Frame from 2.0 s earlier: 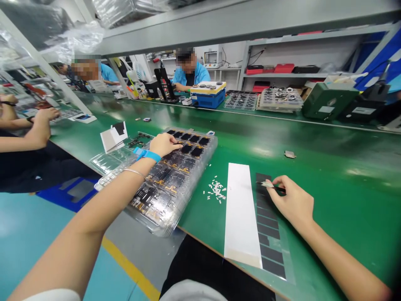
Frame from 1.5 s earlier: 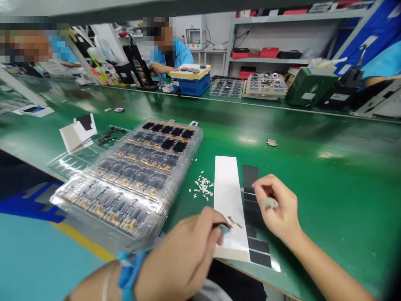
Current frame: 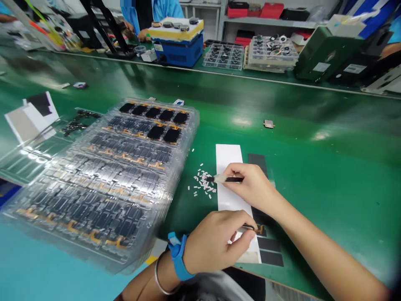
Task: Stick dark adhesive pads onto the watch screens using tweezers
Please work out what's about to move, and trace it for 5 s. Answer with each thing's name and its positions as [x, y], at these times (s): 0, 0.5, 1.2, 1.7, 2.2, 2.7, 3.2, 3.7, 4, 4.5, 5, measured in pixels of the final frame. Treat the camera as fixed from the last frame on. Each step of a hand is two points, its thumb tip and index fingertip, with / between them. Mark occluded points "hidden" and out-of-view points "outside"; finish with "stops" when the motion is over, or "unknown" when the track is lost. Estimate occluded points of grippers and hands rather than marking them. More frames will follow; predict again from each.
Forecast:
black tweezers with taped grip: [231, 179] [272, 196] [272, 218] [270, 221] [268, 221] [331, 233] [320, 276] [319, 266] [335, 266] [316, 268] [316, 269]
watch screen with flex cable: [246, 229] [230, 215] [232, 213] [233, 211] [231, 210] [240, 220] [243, 243] [247, 267] [250, 254] [252, 232] [251, 230]
beige adhesive patch: hidden hidden hidden hidden hidden hidden [254, 257] [256, 262] [266, 250] [249, 233] [250, 231]
left hand: [250, 232]/[255, 236] [239, 213]/[234, 215] [235, 213]/[232, 211] [235, 208]/[232, 209] [236, 208]/[230, 209] [241, 224]/[241, 226] [241, 283]/[243, 287] outside/[251, 292] [248, 257]/[250, 259] [247, 223]/[247, 224] [248, 221]/[249, 226]
right hand: [228, 182]/[227, 186] [240, 201]/[241, 208] [240, 209]/[240, 218] [243, 211]/[239, 216] [239, 210]/[242, 219] [309, 223]/[281, 231] [277, 260]/[278, 263] [284, 257]/[291, 262] [302, 252]/[313, 258] [283, 243]/[299, 254] [285, 244]/[301, 256]

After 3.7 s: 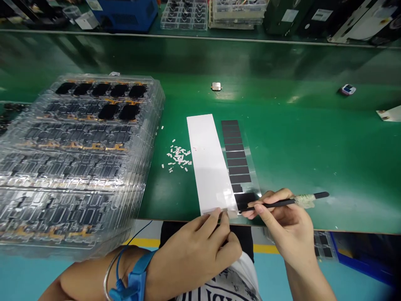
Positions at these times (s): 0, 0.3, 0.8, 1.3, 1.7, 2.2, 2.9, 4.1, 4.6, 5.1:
black tweezers with taped grip: [283, 202] [296, 198] [279, 203] [278, 204] [278, 205] [277, 205] [312, 187] [291, 184] [301, 185] [302, 195]
watch screen with flex cable: [221, 219] [220, 207] [218, 188] [219, 187] [219, 187] [218, 187] [220, 189] [234, 187] [227, 193] hidden
beige adhesive patch: [232, 214] [240, 202] [222, 191] [223, 189] [223, 188] [222, 189] hidden hidden hidden hidden
dark adhesive pad: hidden hidden hidden hidden hidden hidden [246, 184] [253, 184] [264, 182] hidden
left hand: [228, 246]/[231, 239] [222, 211]/[226, 213] [216, 182]/[219, 184] [218, 180]/[221, 185] [218, 180]/[220, 185] [218, 180]/[219, 186] [226, 188]/[222, 189] [236, 189]/[237, 190] [236, 195]/[236, 191] unknown
right hand: [255, 203]/[262, 206] [270, 195]/[279, 198] [253, 192]/[265, 197] [254, 192]/[266, 197] [251, 192]/[267, 197] [251, 194]/[267, 198] [286, 181]/[301, 184] [259, 184]/[261, 185] [280, 179]/[285, 183] unknown

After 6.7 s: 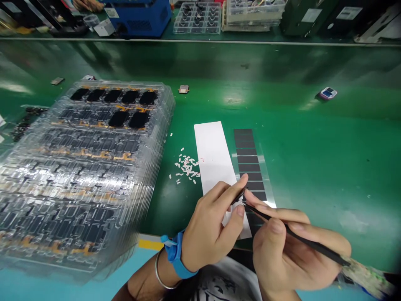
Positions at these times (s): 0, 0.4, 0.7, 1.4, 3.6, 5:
black tweezers with taped grip: [307, 242] [309, 242] [308, 241] [305, 245] [259, 103] [235, 215]
watch screen with flex cable: [237, 198] [237, 198] [237, 197] [237, 196] [256, 100] [231, 96]
watch screen with flex cable: [119, 119] [119, 119] [119, 119] [119, 119] [113, 117] [216, 194]
left hand: [242, 207]/[249, 176] [241, 205]/[249, 175] [241, 205]/[248, 175] [240, 204]/[248, 174] [52, 119]/[81, 117] [215, 193]/[221, 197]
right hand: [266, 215]/[298, 228] [268, 214]/[293, 224] [270, 215]/[283, 221] [264, 215]/[292, 224] [258, 100]/[261, 111] [229, 192]/[223, 192]

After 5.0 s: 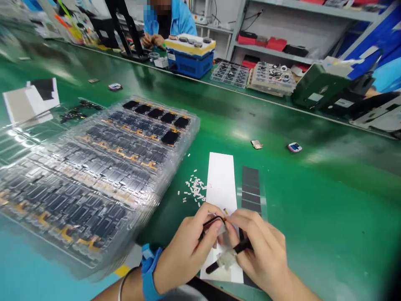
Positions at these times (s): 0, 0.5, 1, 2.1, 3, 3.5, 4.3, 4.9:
black tweezers with taped grip: [235, 251] [235, 246] [236, 242] [230, 193] [247, 208] [241, 219] [240, 219] [292, 283]
watch screen with flex cable: [214, 224] [223, 222] [219, 220] [222, 243] [211, 221] [208, 218] [208, 218] hidden
left hand: [221, 222]/[224, 228] [223, 225]/[228, 222] [221, 222]/[228, 221] [227, 246]/[228, 247] [214, 218]/[211, 219] [214, 219]/[212, 219] [213, 216]/[210, 220] [208, 289]/outside
right hand: [232, 226]/[227, 223] [235, 231]/[227, 221] [231, 228]/[226, 222] [218, 195]/[210, 178] [219, 219]/[220, 231] [217, 216]/[216, 227] [216, 217]/[217, 231] [266, 274]/[257, 283]

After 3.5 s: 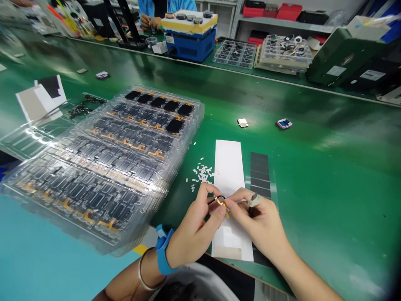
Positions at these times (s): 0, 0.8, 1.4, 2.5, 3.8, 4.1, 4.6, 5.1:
black tweezers with taped grip: [251, 202] [249, 203] [304, 261] [319, 272] [308, 269] [314, 269] [346, 261] [325, 249]
watch screen with flex cable: [217, 203] [216, 203] hidden [233, 222] [237, 222] [234, 224] [246, 227] [252, 231]
beige adhesive patch: [236, 253] [236, 253] [237, 252] [246, 229] [238, 225] [236, 223] [249, 229] hidden
left hand: [223, 202]/[221, 204] [221, 200]/[219, 204] [220, 265]/[229, 278] [241, 218]/[239, 220] [244, 219]/[239, 221] [249, 222]/[234, 220] [243, 220]/[247, 227] [257, 236]/[259, 235]
right hand: [225, 200]/[225, 211] [225, 201]/[226, 214] [277, 253]/[267, 260] [285, 247]/[298, 254] [274, 244]/[288, 250] [281, 244]/[300, 253] [296, 240]/[310, 241] [281, 238]/[286, 236]

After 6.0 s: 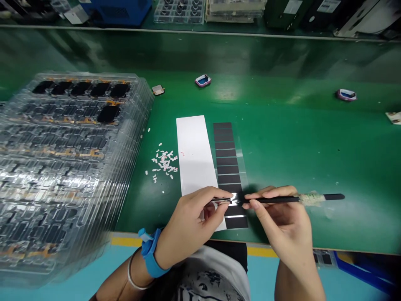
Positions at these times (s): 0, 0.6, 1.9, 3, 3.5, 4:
black tweezers with taped grip: [291, 199] [284, 198] [278, 231] [273, 228] [272, 230] [277, 228]
watch screen with flex cable: [219, 201] [223, 200] [216, 194] stops
left hand: [226, 203]/[233, 201] [226, 203]/[234, 196] [217, 201]/[225, 169] [215, 198]/[224, 168] [215, 199]/[224, 169] [216, 197]/[227, 172]
right hand: [254, 200]/[260, 199] [247, 199]/[249, 198] [237, 209]/[259, 217] [234, 208]/[259, 215] [231, 211]/[250, 218] [239, 209]/[262, 216]

